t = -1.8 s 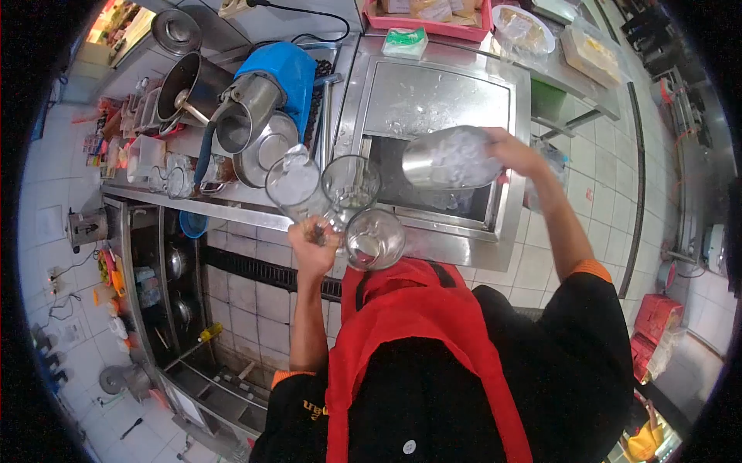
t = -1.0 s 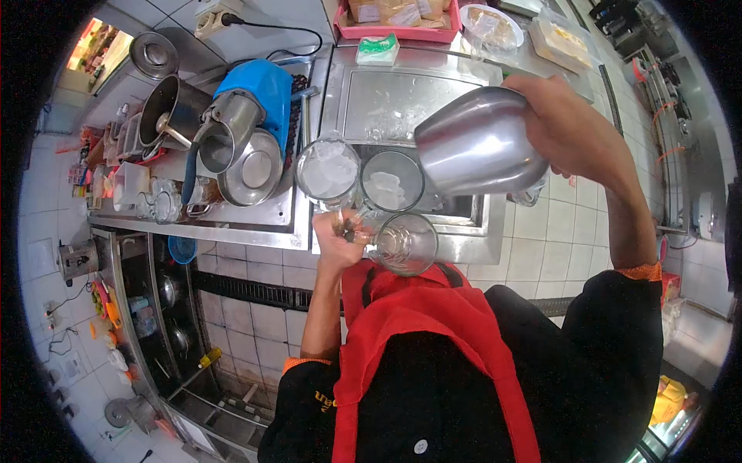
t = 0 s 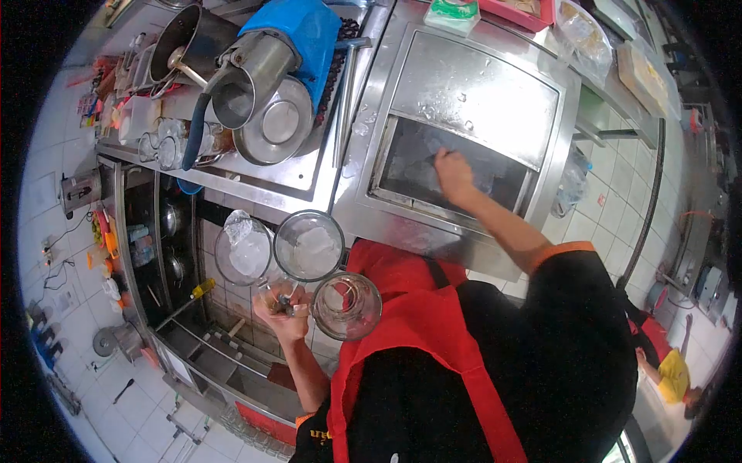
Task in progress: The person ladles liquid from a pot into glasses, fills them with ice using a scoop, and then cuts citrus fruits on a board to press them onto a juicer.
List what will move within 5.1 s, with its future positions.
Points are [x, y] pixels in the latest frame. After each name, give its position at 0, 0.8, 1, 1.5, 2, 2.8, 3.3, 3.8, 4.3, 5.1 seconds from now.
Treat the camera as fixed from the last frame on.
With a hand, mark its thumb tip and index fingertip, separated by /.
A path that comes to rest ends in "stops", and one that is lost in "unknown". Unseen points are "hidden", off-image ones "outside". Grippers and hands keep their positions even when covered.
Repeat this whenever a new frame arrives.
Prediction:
bunch of three glass mugs: [300, 269] [297, 275] [288, 273] [287, 270] [284, 272] [376, 170] [414, 154] [372, 173] [258, 271] [289, 275]
metal ice scoop: [441, 156] [438, 159] [430, 170] [414, 174] [424, 169] [514, 200] [562, 206] [548, 200] [413, 166] [445, 176]
left hand: [306, 293]/[283, 293] [299, 301]/[284, 301] [291, 299]/[277, 304] [291, 296]/[280, 302] [284, 296]/[278, 305] [369, 196]/[359, 202] [405, 182]/[390, 193] [368, 204]/[353, 210] [268, 295]/[257, 304] [292, 300]/[282, 310]
right hand: [445, 162]/[450, 151] [449, 163]/[449, 147] [442, 171]/[451, 155] [420, 158]/[428, 152] [440, 168]/[445, 148] [561, 202]/[548, 182] [622, 211]/[603, 190] [594, 207]/[590, 172] [423, 156]/[426, 151] [448, 170]/[457, 156]

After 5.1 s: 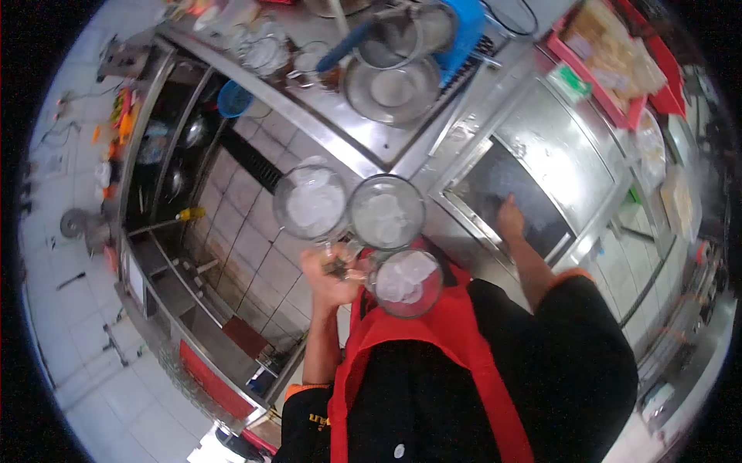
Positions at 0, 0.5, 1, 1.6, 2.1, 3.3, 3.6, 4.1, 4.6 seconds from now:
bunch of three glass mugs: [368, 233] [370, 218] [429, 219] [521, 227] [541, 237] [370, 242] [379, 236] [404, 221] [466, 213]
metal ice scoop: [494, 208] [464, 188] [504, 206] [606, 242] [634, 257] [491, 178] [497, 183] [490, 184] [586, 221]
left hand: [358, 260]/[343, 266] [368, 245]/[345, 245] [417, 245]/[401, 245] [498, 240]/[488, 242] [518, 248]/[505, 252] [374, 267]/[338, 276] [378, 260]/[345, 263] [399, 246]/[375, 248] [444, 235]/[431, 232]
right hand: [500, 204]/[510, 195] [482, 196]/[482, 196] [529, 217]/[527, 201] [644, 258]/[637, 235] [666, 267]/[663, 239] [499, 182]/[514, 176] [514, 193]/[520, 183] [509, 197]/[513, 186] [617, 257]/[622, 222]

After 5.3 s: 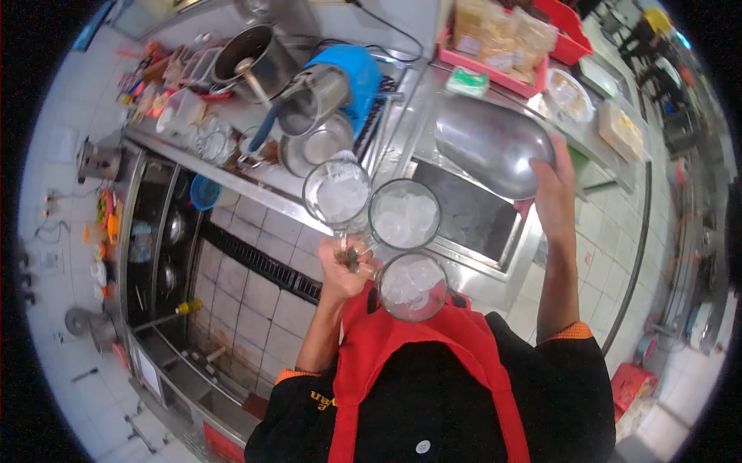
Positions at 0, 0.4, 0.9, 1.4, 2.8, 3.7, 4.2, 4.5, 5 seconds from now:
bunch of three glass mugs: [384, 231] [288, 252] [252, 235] [254, 251] [148, 201] [177, 126] [194, 119] [178, 104] [176, 118]
metal ice scoop: [493, 147] [311, 150] [311, 143] [311, 143] [311, 143] hidden hidden hidden hidden
clear square plastic container: [180, 115] [180, 115] [180, 115] [180, 115] [171, 117] [137, 97] [128, 112] [140, 113] [148, 114]
left hand: [368, 256]/[350, 258] [283, 271]/[265, 266] [236, 259]/[219, 242] [233, 270]/[225, 268] [138, 213]/[134, 220] [166, 135]/[162, 140] [188, 117]/[188, 118] [173, 117]/[175, 106] [137, 174]/[143, 174]
right hand: [533, 160]/[530, 136] [335, 140]/[350, 134] [292, 154]/[312, 148] [180, 242]/[191, 218] [159, 124]/[169, 124] [133, 89]/[138, 92] [125, 108]/[128, 112] [138, 113]/[143, 116] [131, 142]/[133, 139]

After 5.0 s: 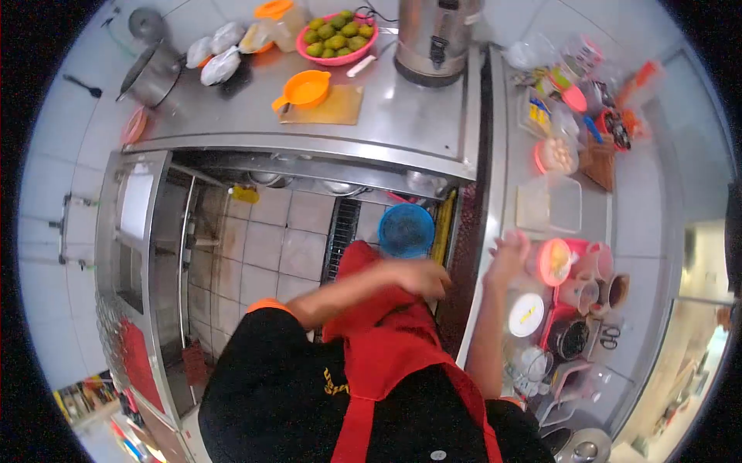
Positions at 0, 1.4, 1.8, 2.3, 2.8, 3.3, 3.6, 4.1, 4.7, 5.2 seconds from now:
orange juicer reamer top: [274, 9] [275, 1] [278, 64] stops
white-handled knife: [366, 61] [366, 61] [366, 61] [362, 63] [333, 94] [328, 89] [334, 85] [334, 107] [293, 111] [322, 103]
yellow-green citrus fruit: hidden hidden hidden [339, 39] [328, 91] [332, 94] [335, 93] [336, 97] [348, 94] [348, 94]
green citrus fruit: hidden hidden hidden hidden hidden hidden hidden hidden [312, 41] [313, 86]
left hand: [438, 288]/[438, 283] [238, 81]/[233, 81] [262, 41]/[263, 37] [341, 45]/[348, 31] [324, 94]/[329, 82] [328, 92]/[330, 86] [331, 91]/[332, 86] [331, 92]/[333, 88] [319, 52]/[324, 42] [316, 92]/[320, 82]
right hand: [507, 227]/[513, 224] [278, 15]/[281, 20] [300, 60]/[304, 68] [353, 68]/[371, 66] [326, 102]/[336, 106] [323, 98]/[327, 106] [329, 95]/[334, 103] [325, 123]/[332, 130] [291, 124]/[299, 132] [316, 112]/[320, 123]

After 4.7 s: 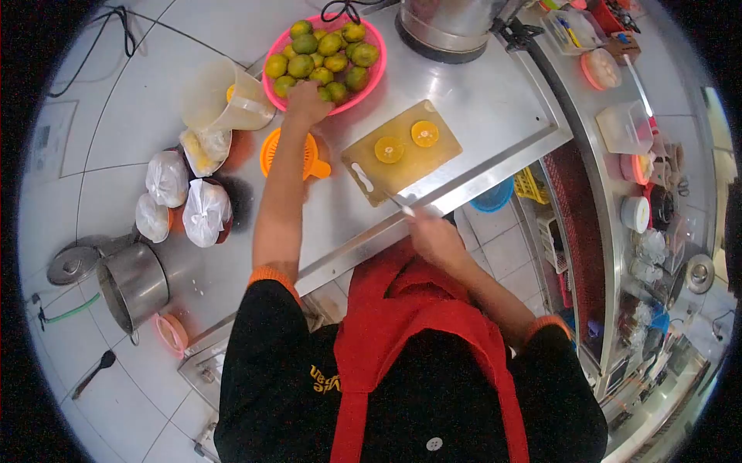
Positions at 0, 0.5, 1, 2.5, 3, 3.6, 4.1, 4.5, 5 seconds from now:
white-handled knife: [394, 199] [415, 164] [405, 159] [380, 197] [397, 174] [398, 169] [405, 169] [399, 162] [403, 171]
green citrus fruit: [306, 93] [389, 153] [397, 151] [407, 141] stops
green citrus fruit: hidden hidden hidden [319, 88] [360, 131] [384, 163] [391, 165] stops
left hand: [327, 99]/[317, 82] [395, 156]/[381, 138] [394, 156]/[387, 144] [340, 89]/[337, 77] [372, 138]/[359, 115] [392, 169]/[379, 149] [387, 170]/[382, 159] stops
right hand: [411, 216]/[422, 215] [421, 180]/[430, 186] [412, 177]/[424, 181] [394, 214]/[399, 208] [408, 202]/[407, 191] [405, 191]/[407, 188] [410, 185]/[422, 187] [402, 175]/[414, 177] [405, 187]/[416, 191]

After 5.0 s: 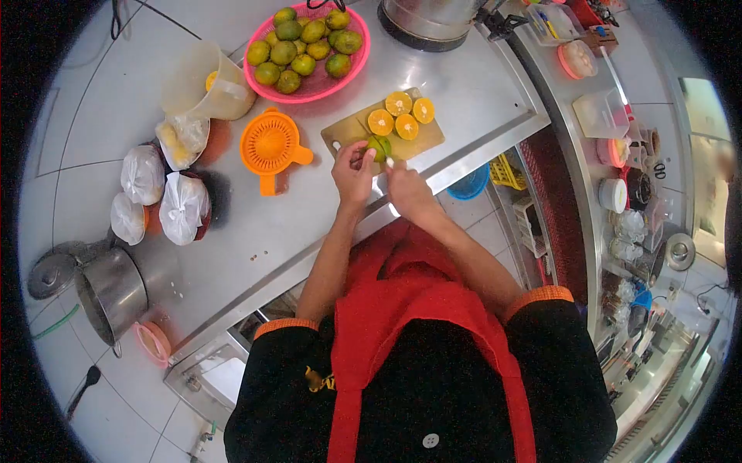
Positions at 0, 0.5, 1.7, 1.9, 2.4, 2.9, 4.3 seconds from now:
orange juicer reamer top: [270, 142] [270, 142] [273, 142] [274, 143] [278, 143] [281, 144] [307, 157]
orange juicer base cup: [270, 152] [270, 152] [268, 152] [268, 153] [273, 153] [277, 155] [303, 167]
white-handled knife: [386, 156] [414, 153] [309, 71] stops
green citrus fruit: [378, 148] [359, 152] [261, 141] [262, 144] [266, 143] [275, 154] hidden
left hand: [371, 149]/[366, 141] [357, 163]/[349, 135] [248, 161]/[240, 157] [247, 161]/[239, 156] [250, 163]/[246, 157] [251, 161]/[247, 157] [274, 173]/[269, 165]
right hand: [391, 171]/[401, 175] [419, 173]/[426, 166] [246, 152]/[260, 133] [250, 148]/[262, 139] [254, 141]/[260, 134] [262, 145]/[264, 136] [276, 174]/[289, 152]

